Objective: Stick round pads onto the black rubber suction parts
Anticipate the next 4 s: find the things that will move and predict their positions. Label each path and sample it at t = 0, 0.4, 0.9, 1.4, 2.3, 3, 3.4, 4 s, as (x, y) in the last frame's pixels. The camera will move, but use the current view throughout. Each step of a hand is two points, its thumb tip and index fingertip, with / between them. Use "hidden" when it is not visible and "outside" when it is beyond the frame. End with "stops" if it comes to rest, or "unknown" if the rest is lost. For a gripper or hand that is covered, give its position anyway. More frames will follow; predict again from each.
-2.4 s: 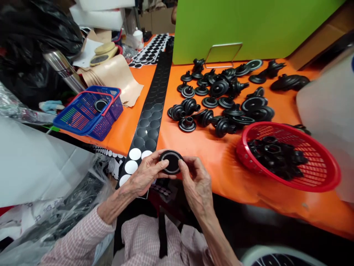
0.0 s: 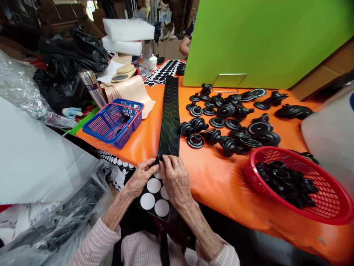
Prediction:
long black strip of round pads: (169, 137) (148, 137) (154, 132) stops
black rubber suction part: (195, 140) (195, 140) (195, 140) (200, 148) (194, 168) (193, 169) (189, 167) (179, 164)
round black pad: (160, 157) (183, 171) (203, 171) (215, 185) (197, 169) (196, 170) (191, 168) (179, 164)
left hand: (163, 165)/(165, 165) (129, 160)/(122, 159) (206, 159)/(203, 162) (202, 144)/(200, 144) (198, 175)/(200, 158) (197, 176)/(201, 162) (197, 168)/(196, 160) (181, 162)/(182, 155)
right hand: (162, 162)/(159, 157) (193, 172)/(184, 170) (214, 171)/(208, 176) (228, 190)/(219, 186) (210, 171)/(204, 174) (206, 171)/(202, 175) (201, 172)/(198, 174) (182, 164)/(183, 163)

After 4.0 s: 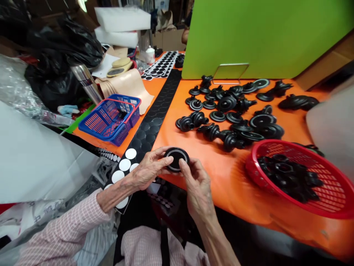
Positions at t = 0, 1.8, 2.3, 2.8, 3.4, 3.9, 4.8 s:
black rubber suction part: hidden hidden hidden hidden (186, 151) (171, 148) (183, 169)
black rubber suction part: hidden hidden hidden hidden (203, 146) (216, 156) (216, 156)
round black pad: hidden (158, 155) (172, 157) (212, 167) (212, 149) (229, 149) (185, 170)
left hand: (178, 158)/(179, 151) (130, 160)/(132, 154) (176, 153)/(168, 152) (194, 127)/(195, 119) (194, 142)/(191, 143) (178, 149)/(175, 148) (186, 176)/(187, 158)
right hand: (179, 160)/(180, 159) (163, 156)/(158, 160) (178, 164)/(178, 157) (221, 173)/(215, 173) (207, 145)/(213, 138) (237, 154)/(232, 150) (199, 171)/(192, 175)

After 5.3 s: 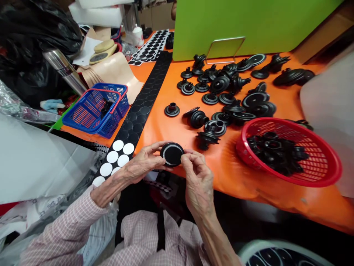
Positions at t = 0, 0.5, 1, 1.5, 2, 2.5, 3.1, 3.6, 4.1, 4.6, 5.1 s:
long black strip of round pads: (137, 118) (137, 118) (137, 118) (137, 118) (135, 121) (141, 117) (150, 125) (143, 120) (133, 117) stops
black rubber suction part: (172, 154) (169, 155) (166, 156) (109, 109) (92, 123) (92, 123) (92, 123) (92, 123) (92, 123) hidden hidden
black rubber suction part: (216, 127) (216, 127) (216, 127) (216, 127) (216, 127) (216, 127) (216, 127) (216, 127) (216, 127) (216, 127) (226, 120)
round black pad: (173, 154) (169, 156) (165, 157) (101, 107) hidden hidden hidden hidden hidden hidden hidden
round black pad: hidden hidden hidden hidden hidden hidden (141, 149) (171, 157) (173, 156) (251, 157) (239, 162)
left hand: (173, 160)/(175, 145) (170, 154)/(170, 147) (165, 154)/(165, 148) (99, 106)/(100, 98) (119, 140)/(118, 144) (128, 142)/(131, 142) (131, 142)/(126, 148) (130, 160)/(123, 157) (179, 153)/(173, 151) (263, 133)/(241, 133) (230, 117)/(232, 113)
right hand: (184, 155)/(180, 161) (179, 156)/(178, 161) (174, 157)/(176, 157) (113, 109)/(115, 112) (132, 154)/(128, 146) (128, 137)/(133, 134) (147, 153)/(140, 148) (180, 164)/(171, 159) (178, 170)/(178, 158) (249, 164)/(238, 162) (248, 174)/(245, 163)

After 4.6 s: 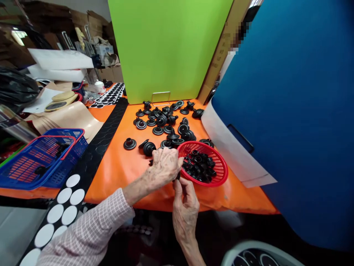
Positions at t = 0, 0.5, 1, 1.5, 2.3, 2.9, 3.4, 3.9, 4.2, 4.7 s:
black rubber suction part: (166, 145) (168, 148) (139, 178) (140, 190) (140, 190) (134, 192) (74, 161) hidden hidden hidden
round black pad: (178, 176) (171, 182) (151, 195) (138, 191) (137, 191) (131, 194) (63, 163) hidden hidden hidden
left hand: (182, 157)/(174, 158) (166, 147)/(168, 144) (134, 174)/(139, 173) (135, 195)/(140, 179) (135, 194)/(141, 182) (129, 193)/(133, 185) (69, 166)/(77, 158) (68, 194)/(65, 199) (80, 191)/(84, 188) (80, 195)/(91, 179)
right hand: (176, 182)/(173, 182) (178, 190)/(175, 182) (158, 193)/(159, 197) (146, 190)/(145, 195) (145, 190)/(145, 196) (138, 193)/(138, 191) (73, 164)/(80, 168) (86, 198)/(84, 189) (93, 191)/(93, 183) (96, 184)/(96, 186)

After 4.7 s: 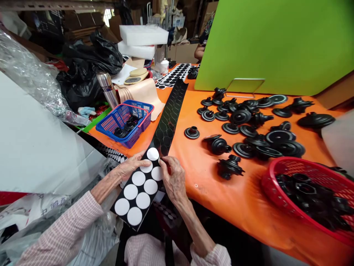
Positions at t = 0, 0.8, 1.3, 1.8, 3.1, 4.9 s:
long black strip of round pads: (163, 137) (153, 134) stops
black rubber suction part: (192, 132) (192, 132) (193, 130) (187, 162) (195, 180) (126, 123)
round black pad: hidden (194, 176) (203, 187) (210, 180) (194, 180) (126, 123)
left hand: (153, 162)/(157, 152) (213, 174)/(206, 174) (204, 130)/(200, 127) (198, 164)/(197, 159) (201, 187)/(203, 174) (125, 108)/(114, 94)
right hand: (165, 159)/(162, 160) (216, 179)/(214, 178) (236, 190)/(228, 194) (241, 190)/(233, 190) (213, 181)/(209, 184) (152, 134)/(146, 129)

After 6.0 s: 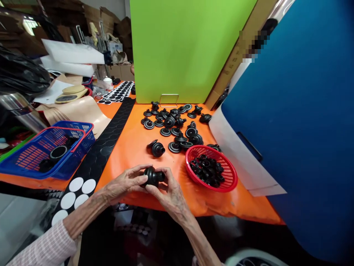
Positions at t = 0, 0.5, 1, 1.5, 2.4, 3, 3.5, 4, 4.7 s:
long black strip of round pads: (100, 154) (100, 154) (100, 154) (100, 154) (101, 160) (94, 172) (97, 167) (89, 167) (89, 167)
black rubber suction part: (149, 177) (140, 174) (141, 158) (129, 179) (129, 179) (129, 179) (129, 179) (129, 179) (132, 180)
black rubber suction part: (157, 177) (173, 163) (166, 182) stops
black rubber suction part: (158, 149) (158, 149) (159, 150) (161, 149) (157, 165) stops
black rubber suction part: (152, 145) (152, 145) (152, 145) (149, 149) (143, 157) stops
round black pad: hidden hidden hidden hidden hidden hidden (80, 188) (100, 209) (151, 188)
left hand: (147, 177)/(152, 167) (137, 168)/(142, 159) (146, 149)/(146, 145) unknown
right hand: (148, 185)/(153, 174) (161, 160)/(165, 162) (161, 152)/(160, 149) (166, 150)/(164, 151) (102, 218)/(100, 215) (83, 212)/(83, 197) (87, 192)/(84, 194) (105, 223)/(105, 208) (155, 193)/(155, 188)

